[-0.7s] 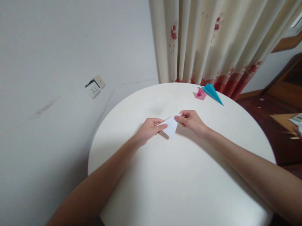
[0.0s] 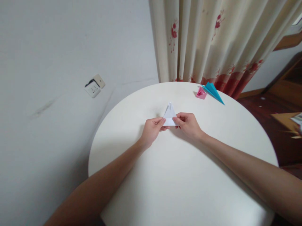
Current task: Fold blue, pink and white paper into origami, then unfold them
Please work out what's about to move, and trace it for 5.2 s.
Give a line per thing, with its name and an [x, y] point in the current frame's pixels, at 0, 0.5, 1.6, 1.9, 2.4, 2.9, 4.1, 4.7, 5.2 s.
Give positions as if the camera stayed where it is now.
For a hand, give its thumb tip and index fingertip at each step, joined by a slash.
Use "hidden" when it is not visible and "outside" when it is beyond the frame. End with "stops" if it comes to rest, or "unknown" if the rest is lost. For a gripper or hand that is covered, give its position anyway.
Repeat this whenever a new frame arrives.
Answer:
left hand: [168, 119]/[170, 120] [166, 118]/[161, 114] [163, 117]/[165, 119] [168, 121]/[165, 116] [168, 121]/[157, 110] [169, 122]/[167, 120] [166, 118]/[162, 109] [165, 117]/[158, 110] [168, 120]/[168, 116]
right hand: [172, 118]/[173, 123] [175, 118]/[174, 115] [175, 119]/[171, 119] [171, 121]/[170, 117] [170, 121]/[172, 115] [170, 120]/[173, 125] [173, 117]/[174, 120] [173, 118]/[171, 120] [172, 118]/[173, 118]

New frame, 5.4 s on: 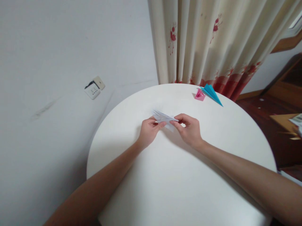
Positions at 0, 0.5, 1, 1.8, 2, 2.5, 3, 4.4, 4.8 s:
white origami crane: [165, 118] [164, 118] [164, 119] [170, 118] [171, 120] [167, 117] [167, 119] [165, 129] [165, 127]
left hand: [167, 123]/[167, 120] [169, 123]/[170, 122] [168, 125]/[169, 123] [165, 125]/[165, 126] [166, 126]/[167, 127] [163, 120]/[164, 123] [166, 120]/[167, 126] [160, 119]/[157, 118] [159, 117]/[155, 115]
right hand: [171, 121]/[172, 122] [170, 121]/[173, 124] [170, 122]/[171, 125] [169, 123]/[168, 125] [169, 124]/[167, 125] [171, 121]/[170, 125] [172, 117]/[172, 127] [166, 131]/[164, 133] [167, 129]/[167, 131]

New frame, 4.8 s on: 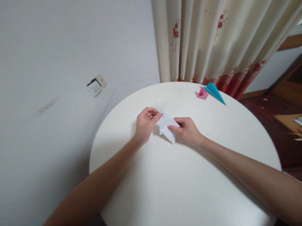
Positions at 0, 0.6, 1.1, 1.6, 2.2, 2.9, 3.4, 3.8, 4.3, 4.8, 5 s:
white origami crane: [168, 125] [170, 119] [176, 114] [171, 118] [166, 118] [170, 113] [170, 112] [170, 113] [173, 121] stops
left hand: [162, 115]/[158, 113] [159, 112]/[161, 108] [169, 122]/[166, 117] [169, 123]/[165, 112] [168, 120]/[162, 111] [169, 120]/[164, 113] [169, 120]/[163, 112] [168, 120]/[163, 111] [171, 130]/[169, 120] [164, 124]/[165, 124] [167, 127]/[168, 127]
right hand: [169, 127]/[169, 129] [171, 122]/[173, 125] [178, 114]/[179, 115] [176, 116]/[176, 121] [175, 125]/[172, 115] [174, 120]/[175, 117] [174, 119]/[174, 117] [174, 119]/[176, 116] [179, 120]/[176, 116] [185, 117]/[184, 111] [176, 123]/[180, 111]

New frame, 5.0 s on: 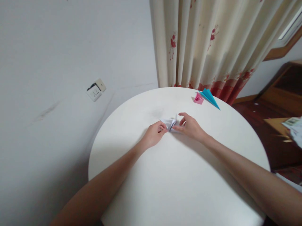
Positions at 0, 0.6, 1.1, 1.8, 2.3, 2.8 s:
white origami crane: [171, 124] [172, 120] [180, 103] [184, 98] stops
left hand: [167, 130]/[167, 130] [160, 124]/[162, 122] [159, 122]/[160, 120] [163, 124]/[165, 122] [168, 133]/[168, 122] [171, 135]/[171, 124]
right hand: [174, 127]/[178, 115] [175, 121]/[176, 115] [183, 103]/[181, 98] [192, 89]/[188, 84] [180, 125]/[177, 116] [175, 132]/[172, 123]

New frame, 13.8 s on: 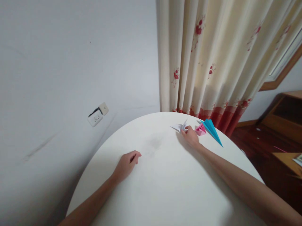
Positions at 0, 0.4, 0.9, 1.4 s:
white origami crane: [181, 128] [179, 126] [172, 138] [168, 172]
left hand: [138, 154]/[140, 158] [138, 155]/[140, 159] [141, 158]/[143, 161] [166, 162]/[166, 160]
right hand: [182, 130]/[185, 128] [179, 126]/[183, 128] [177, 137]/[178, 140] [173, 163]/[176, 166]

